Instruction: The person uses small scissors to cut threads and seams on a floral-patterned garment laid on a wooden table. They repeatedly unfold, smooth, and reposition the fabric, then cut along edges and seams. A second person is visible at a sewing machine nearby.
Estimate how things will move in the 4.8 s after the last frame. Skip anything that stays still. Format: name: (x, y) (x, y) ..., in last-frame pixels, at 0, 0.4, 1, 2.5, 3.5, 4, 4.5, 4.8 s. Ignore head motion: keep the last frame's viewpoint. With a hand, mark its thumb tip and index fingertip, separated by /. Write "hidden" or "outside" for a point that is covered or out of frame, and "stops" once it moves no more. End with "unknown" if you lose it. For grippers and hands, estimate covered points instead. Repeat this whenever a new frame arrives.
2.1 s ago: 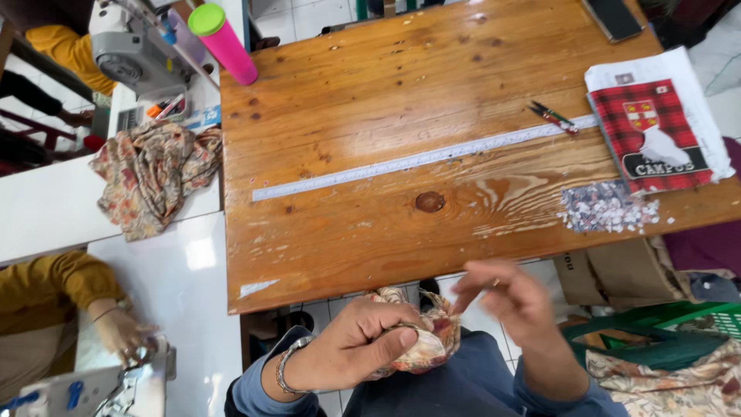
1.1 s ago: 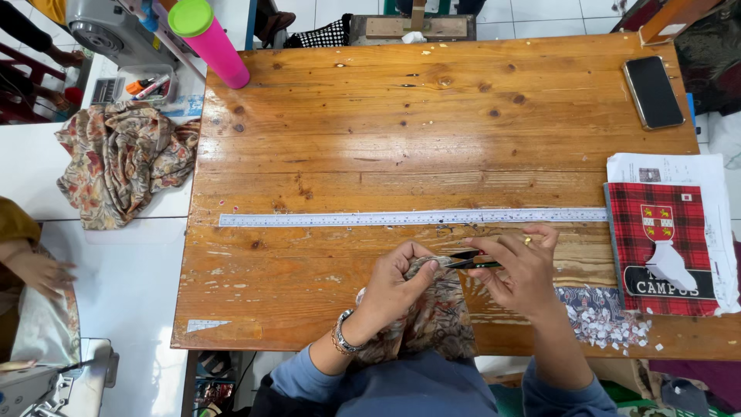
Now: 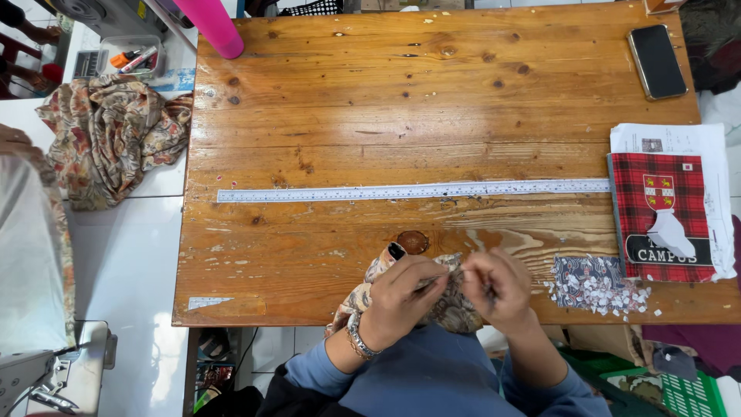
floral-patterned garment: (440, 303) (430, 308) (410, 313) (427, 304) (438, 291) (381, 324) (218, 404) outside
small thread scissors: (487, 285) (503, 289) (443, 329) (461, 262) (478, 264) (507, 198) stops
left hand: (446, 277)/(441, 267) (443, 289)/(429, 261) (430, 298)/(421, 281) (437, 284)/(428, 271) (430, 269)/(425, 258) (366, 293)/(370, 291) outside outside
right hand: (467, 269)/(471, 264) (468, 264)/(469, 262) (442, 290)/(439, 278) (458, 268)/(445, 252) (462, 261)/(460, 243) (407, 317)/(414, 293) (347, 373)/(350, 364) outside/(284, 411)

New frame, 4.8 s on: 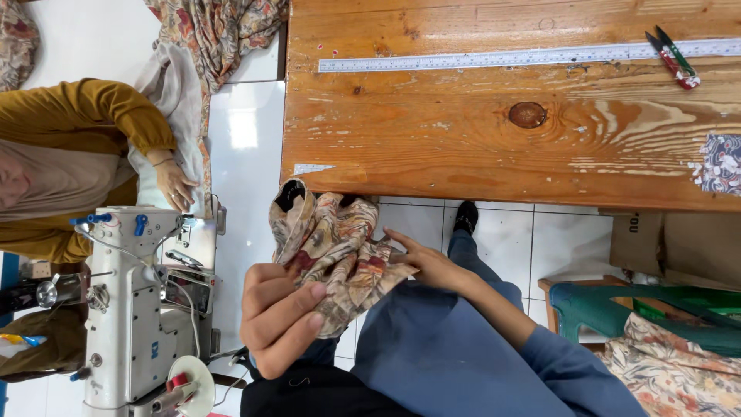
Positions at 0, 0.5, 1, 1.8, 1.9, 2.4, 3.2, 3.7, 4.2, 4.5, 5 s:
floral-patterned garment: (338, 255) (261, 244) (440, 81) outside outside outside (496, 28) (496, 30) (498, 32) (495, 40) (484, 33)
left hand: (334, 307)/(310, 306) (43, 248)/(31, 240) unknown
right hand: (407, 272)/(395, 265) (482, 251)/(474, 242) (725, 143)/(726, 131) outside outside (737, 32)/(735, 33) (534, 115)/(536, 99) (545, 124)/(535, 119) (533, 150)/(521, 145) (567, 119)/(572, 84) (633, 94)/(658, 63)

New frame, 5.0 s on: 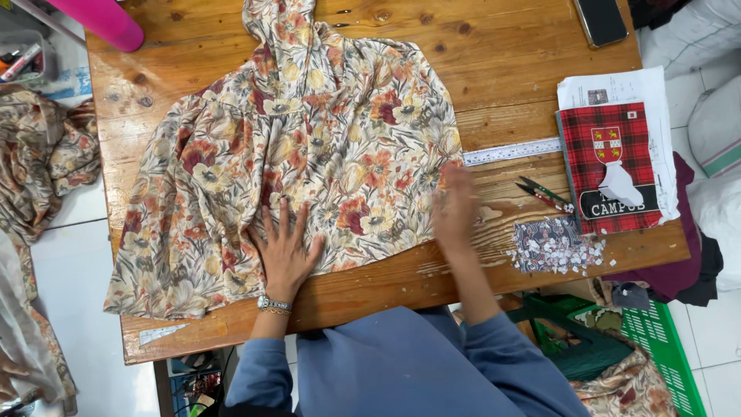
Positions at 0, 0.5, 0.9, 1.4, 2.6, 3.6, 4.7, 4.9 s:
floral-patterned garment: (301, 162) (310, 193) (325, 193) (349, 180) (357, 214) (336, 274) (354, 218) (338, 207)
left hand: (321, 238)/(303, 204) (352, 240)/(343, 214) (292, 195)/(284, 168) (142, 315)/(118, 310) (268, 270)/(260, 249) (276, 249)/(268, 233) (262, 175)/(279, 196) (201, 210)/(207, 209)
right hand: (437, 195)/(446, 171) (407, 203)/(406, 184) (407, 167)/(415, 138) (393, 193)/(402, 164) (409, 242)/(414, 221) (344, 218)/(351, 205) (356, 58)/(372, 53) (358, 61)/(373, 53)

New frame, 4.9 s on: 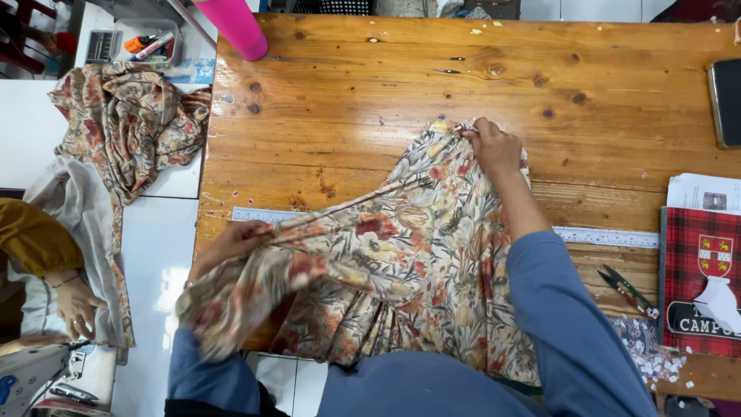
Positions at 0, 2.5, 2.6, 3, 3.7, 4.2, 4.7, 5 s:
floral-patterned garment: (399, 261) (469, 275) (467, 268) (462, 260) (454, 271) (450, 261) (456, 260) (446, 272)
small thread scissors: (629, 292) (629, 292) (629, 292) (629, 292) (629, 292) (629, 292) (607, 286) (611, 300)
left hand: (274, 242)/(278, 238) (463, 202)/(479, 189) (465, 216)/(480, 207) (448, 263)/(463, 255) (507, 261)/(520, 214) (506, 275)/(518, 242) (367, 250)/(375, 233) (351, 264)/(357, 257)
right hand: (462, 129)/(479, 124) (638, 367)/(647, 353) (586, 371)/(612, 332) outside (507, 271)/(532, 234) (530, 258)/(530, 244) (602, 293)/(612, 273) (597, 296)/(606, 294)

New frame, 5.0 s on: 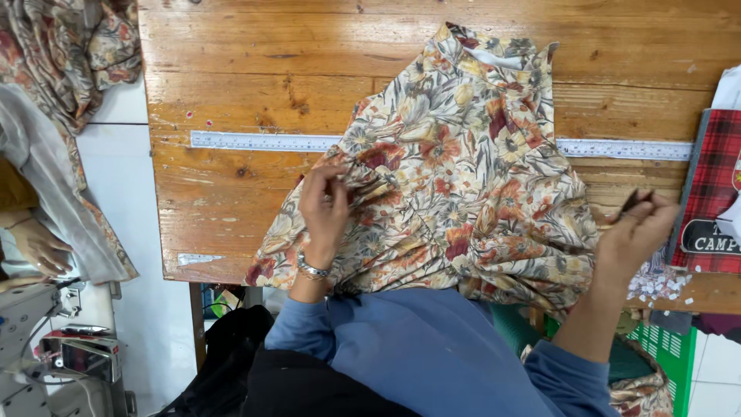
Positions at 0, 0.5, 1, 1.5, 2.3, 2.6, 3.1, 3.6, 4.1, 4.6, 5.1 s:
floral-patterned garment: (446, 185) (426, 193) (430, 188) (435, 182) (442, 191) (436, 187) stops
small thread scissors: (632, 205) (451, 174) (418, 185) (402, 196) (419, 191) (538, 159) (611, 179) (479, 211) (487, 200) (612, 199) (671, 176)
left hand: (336, 180)/(342, 172) (403, 212)/(366, 179) (384, 174)/(382, 171) (380, 176)/(384, 176) (400, 198)/(348, 149) (399, 216)/(387, 164) (393, 213)/(386, 155) (430, 235)/(429, 221) (419, 224)/(420, 209) (420, 254)/(432, 187) (409, 272)/(421, 245)
right hand: (617, 201)/(628, 199) (440, 153)/(439, 155) (422, 170)/(418, 156) (403, 204)/(404, 180) (414, 189)/(427, 157) (510, 155)/(504, 151) (612, 173)/(629, 172) (458, 209)/(465, 200) (470, 201)/(475, 196) (589, 178)/(583, 183) (433, 175)/(427, 145)

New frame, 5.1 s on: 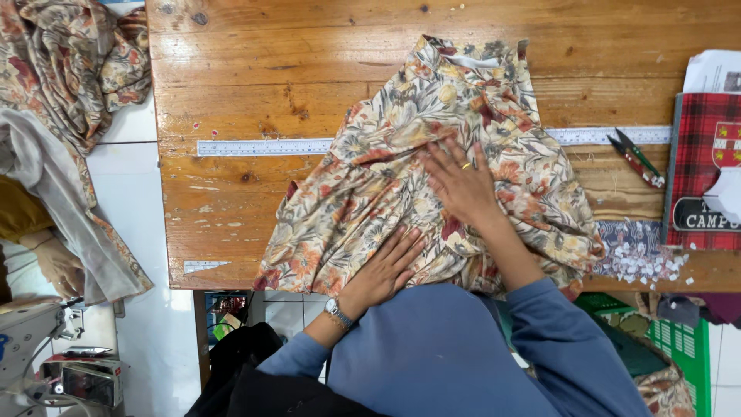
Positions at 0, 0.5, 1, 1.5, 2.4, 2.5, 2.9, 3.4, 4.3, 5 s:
floral-patterned garment: (434, 185) (440, 188) (436, 187) (428, 190) (437, 190) (439, 190) (429, 202) (457, 288) (393, 118) (372, 170)
left hand: (411, 275)/(422, 246) (384, 229)/(380, 197) (341, 128)/(341, 128) (200, 119)/(192, 102) (323, 153)/(326, 154) (315, 153)/(322, 156) (495, 275)/(486, 240) (482, 408)/(522, 380) (332, 205)/(329, 191) (289, 205)/(281, 187)
right hand: (429, 179)/(422, 152) (404, 129)/(394, 102) (469, 152)/(464, 126) (463, 146)/(460, 125) (333, 152)/(340, 147) (346, 129)/(348, 135) (541, 241)/(622, 234) (551, 260)/(549, 229) (485, 252)/(483, 230) (548, 233)/(558, 217)

